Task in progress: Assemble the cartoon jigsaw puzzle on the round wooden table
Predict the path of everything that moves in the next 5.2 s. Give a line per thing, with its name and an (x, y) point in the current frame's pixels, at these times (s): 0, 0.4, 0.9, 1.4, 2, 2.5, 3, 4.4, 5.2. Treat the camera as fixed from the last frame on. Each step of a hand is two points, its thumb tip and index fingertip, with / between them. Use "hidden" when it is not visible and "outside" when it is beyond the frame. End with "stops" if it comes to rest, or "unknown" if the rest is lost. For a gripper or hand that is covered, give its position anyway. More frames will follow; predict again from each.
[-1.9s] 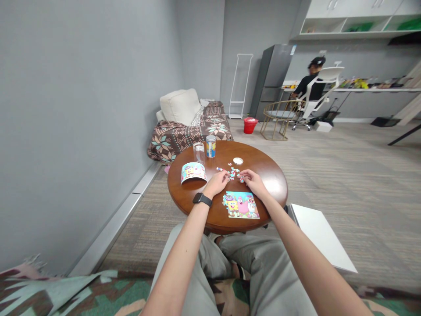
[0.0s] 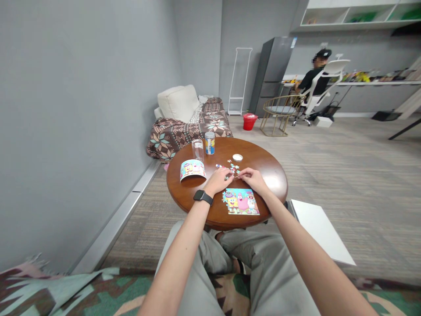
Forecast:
left hand: (232, 177)/(234, 177) (235, 179)/(236, 179) (233, 178)/(234, 179) (224, 173)/(225, 170) (224, 173)/(224, 170) (220, 172)/(221, 170) (223, 173)/(226, 173) (227, 176)/(231, 175) (218, 170)/(221, 173)
right hand: (239, 176)/(239, 175) (238, 178)/(238, 178) (238, 176)/(238, 174) (247, 173)/(244, 164) (239, 173)/(235, 169) (243, 172)/(240, 166) (242, 175)/(235, 171) (237, 177)/(232, 172) (240, 175)/(236, 174)

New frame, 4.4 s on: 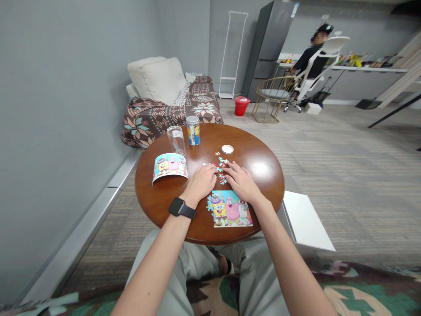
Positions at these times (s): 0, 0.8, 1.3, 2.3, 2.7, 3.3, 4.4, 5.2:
left hand: (213, 174)/(219, 173) (202, 168)/(207, 170) (208, 171)/(208, 171) (202, 172)/(209, 168) stops
right hand: (226, 175)/(220, 169) (229, 174)/(224, 172) (229, 174)/(224, 172) (235, 175)/(227, 171) stops

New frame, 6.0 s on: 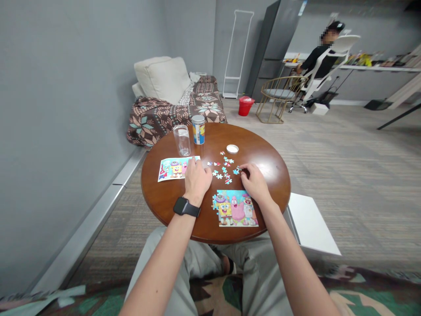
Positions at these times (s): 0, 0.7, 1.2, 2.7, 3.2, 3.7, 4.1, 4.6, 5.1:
curled cartoon reference picture: (178, 169) (184, 161) stops
left hand: (204, 168)/(203, 162) (219, 173)/(225, 172) (211, 172)/(217, 168) (211, 171)/(217, 169) (212, 171)/(218, 170) (223, 171)/(226, 173) (226, 178)/(230, 179) (225, 186)/(226, 188) (224, 183)/(227, 183)
right hand: (243, 173)/(238, 170) (246, 173)/(239, 169) (243, 174)/(239, 170) (237, 175)/(236, 174) (236, 176)/(237, 175) (234, 177)/(230, 174) (235, 177)/(232, 177) stops

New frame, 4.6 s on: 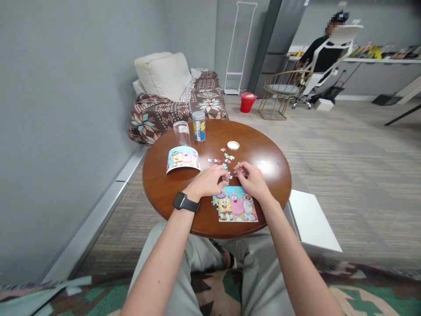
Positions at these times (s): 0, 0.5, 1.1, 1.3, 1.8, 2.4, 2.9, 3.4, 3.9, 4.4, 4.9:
left hand: (225, 182)/(226, 184) (224, 179)/(227, 179) (225, 177)/(225, 177) (217, 182)/(220, 185) (210, 184)/(214, 184) (211, 187)/(212, 187) (211, 190)/(211, 189) (213, 187)/(212, 187) (215, 187)/(215, 188) stops

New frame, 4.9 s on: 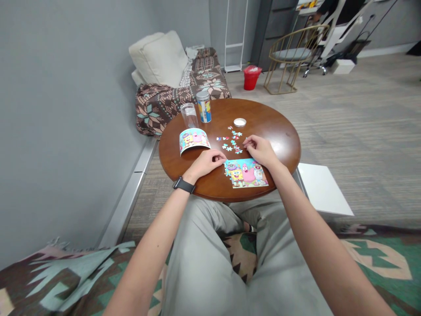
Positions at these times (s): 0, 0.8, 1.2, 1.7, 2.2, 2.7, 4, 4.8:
left hand: (226, 160)/(226, 162) (223, 163)/(228, 163) (219, 162)/(225, 164) (231, 176)/(227, 163) (226, 167)/(222, 164) (226, 177)/(224, 163) (222, 170)/(224, 163) (228, 151)/(228, 150)
right hand: (248, 146)/(243, 145) (248, 147)/(243, 146) (248, 147)/(243, 146) (246, 147)/(242, 147) (245, 151)/(240, 156) (239, 166)/(237, 157) (244, 164)/(240, 155) (244, 164)/(240, 155)

